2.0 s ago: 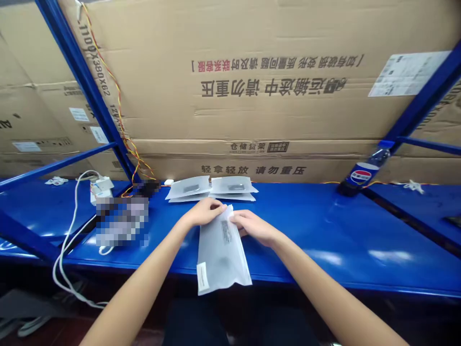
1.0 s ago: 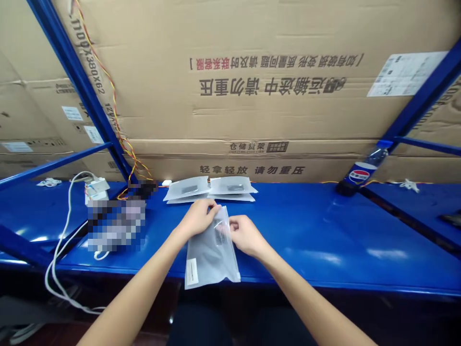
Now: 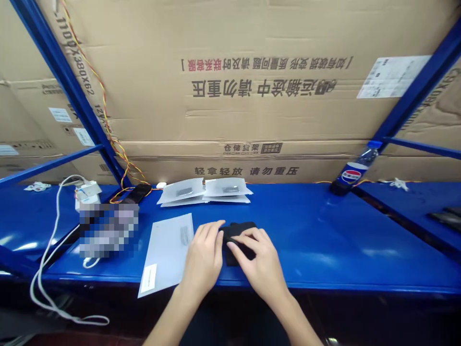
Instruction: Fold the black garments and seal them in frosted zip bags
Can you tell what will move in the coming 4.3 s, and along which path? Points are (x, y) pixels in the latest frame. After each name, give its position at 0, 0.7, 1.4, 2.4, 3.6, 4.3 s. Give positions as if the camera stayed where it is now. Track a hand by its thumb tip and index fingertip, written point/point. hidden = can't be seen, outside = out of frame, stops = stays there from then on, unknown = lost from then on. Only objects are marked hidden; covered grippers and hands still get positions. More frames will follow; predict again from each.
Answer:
black garment: (239, 242) (246, 240) (248, 260) (246, 248) (248, 239) (261, 237)
left hand: (222, 235)/(228, 223) (202, 255)/(216, 235) (208, 271)/(216, 279) (226, 202)/(227, 204) (203, 230)/(202, 244) (251, 263)/(251, 247)
right hand: (233, 242)/(233, 242) (280, 228)/(277, 228) (320, 270)/(307, 252) (272, 208)/(271, 212) (300, 234)/(296, 235) (294, 214)/(300, 215)

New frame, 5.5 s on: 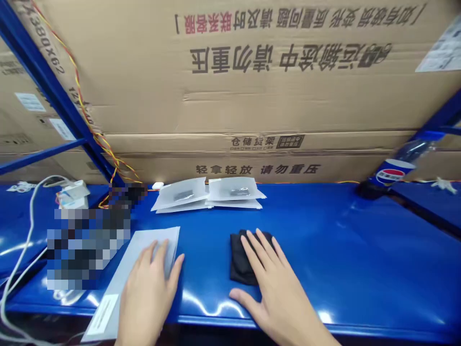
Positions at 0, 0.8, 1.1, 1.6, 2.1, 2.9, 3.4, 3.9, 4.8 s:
frosted zip bag: (133, 274) (220, 279) (225, 287) (212, 266) (271, 276) (230, 251) (240, 248) (280, 296) (288, 194)
black garment: (249, 256) (311, 336) (359, 300) (381, 316) (300, 284) (226, 254) (228, 256) hidden hidden
left hand: (180, 256)/(171, 243) (219, 302)/(226, 280) (217, 301)/(227, 297) (197, 287)/(234, 275) (227, 283)/(265, 253) (212, 269)/(225, 249) (213, 295)/(232, 279) (221, 313)/(237, 309) (219, 240)/(225, 229)
right hand: (232, 288)/(244, 236) (322, 329)/(297, 294) (346, 294)/(339, 279) (378, 298)/(339, 266) unknown

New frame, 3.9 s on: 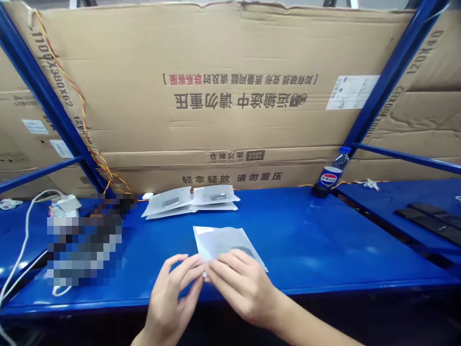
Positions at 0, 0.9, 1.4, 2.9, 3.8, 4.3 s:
frosted zip bag: (227, 248) (252, 196) (262, 200) stops
frosted zip bag: (215, 195) (215, 195) (216, 197) (222, 242) (165, 258) (148, 236)
black garment: hidden hidden hidden (236, 251) (224, 241) (228, 239)
left hand: (196, 275)/(205, 266) (200, 234)/(205, 225) (207, 210)/(211, 215) (225, 257)/(221, 279) (151, 234)/(146, 240) (210, 235)/(214, 225)
right hand: (212, 282)/(206, 283) (269, 204)/(252, 195) (252, 212)/(243, 205) (245, 247)/(247, 252) (236, 234)/(241, 229) (240, 229)/(236, 227)

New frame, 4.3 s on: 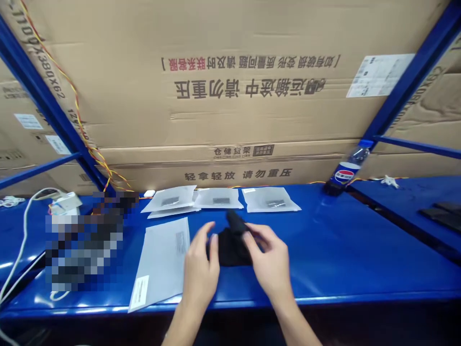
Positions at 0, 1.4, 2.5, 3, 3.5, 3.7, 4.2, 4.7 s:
black garment: (234, 242) (240, 266) (235, 265) (235, 252) (233, 267) (235, 249) (246, 245) (228, 247)
left hand: (215, 239)/(218, 227) (211, 298)/(214, 294) (218, 213)/(214, 218) (205, 267)/(210, 250) (179, 292)/(189, 282) (191, 235)/(191, 232) (248, 273)/(246, 246) (223, 273)/(227, 252)
right hand: (247, 232)/(243, 229) (306, 271)/(298, 267) (260, 208)/(263, 213) (276, 269)/(265, 246) (303, 275)/(293, 272) (280, 232)/(278, 232) (284, 218)/(287, 216) (257, 233)/(269, 238)

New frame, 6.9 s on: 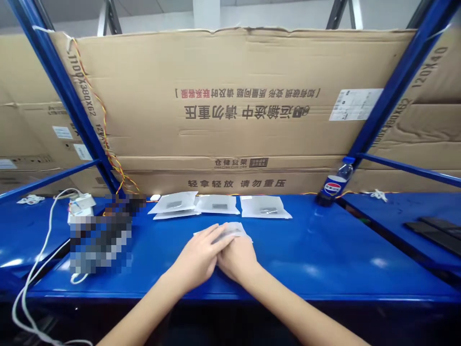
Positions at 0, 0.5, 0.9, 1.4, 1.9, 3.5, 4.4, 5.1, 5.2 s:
frosted zip bag: (227, 232) (226, 259) (242, 256) (219, 253) (262, 197) (265, 194) stops
black garment: hidden (230, 269) (258, 260) hidden hidden hidden hidden hidden hidden
frosted zip bag: (218, 205) (218, 205) (218, 205) (218, 205) (218, 205) (215, 247) (207, 267) (175, 252) (169, 239)
left hand: (210, 253)/(235, 237) (186, 273)/(201, 258) (208, 277)/(221, 282) (186, 269)/(197, 270) (206, 236)/(212, 230) (215, 273)/(210, 282) (191, 246)/(192, 243) (173, 235)/(168, 227) (197, 239)/(199, 233)
right hand: (219, 246)/(214, 240) (252, 279)/(243, 278) (219, 279)/(210, 277) (259, 262)/(251, 257) (271, 204)/(256, 195) (252, 247)/(248, 247) unknown

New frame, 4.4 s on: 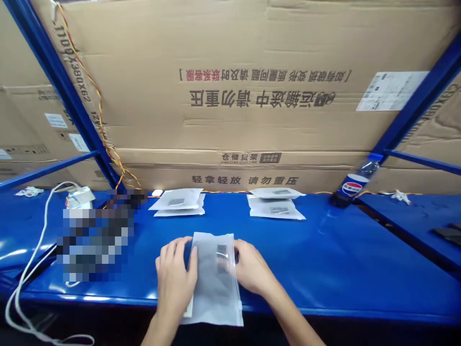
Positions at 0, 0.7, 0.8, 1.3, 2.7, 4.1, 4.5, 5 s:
frosted zip bag: (214, 278) (178, 261) (171, 248) stops
black garment: hidden (243, 251) (242, 248) (261, 254) (250, 273) (249, 272) (247, 270) (245, 254)
left hand: (195, 250)/(196, 246) (175, 238)/(170, 228) (202, 244)/(204, 236) (230, 257)/(237, 248) (214, 298)/(212, 304) (221, 264)/(229, 260) (198, 286)/(208, 283) (224, 257)/(233, 249)

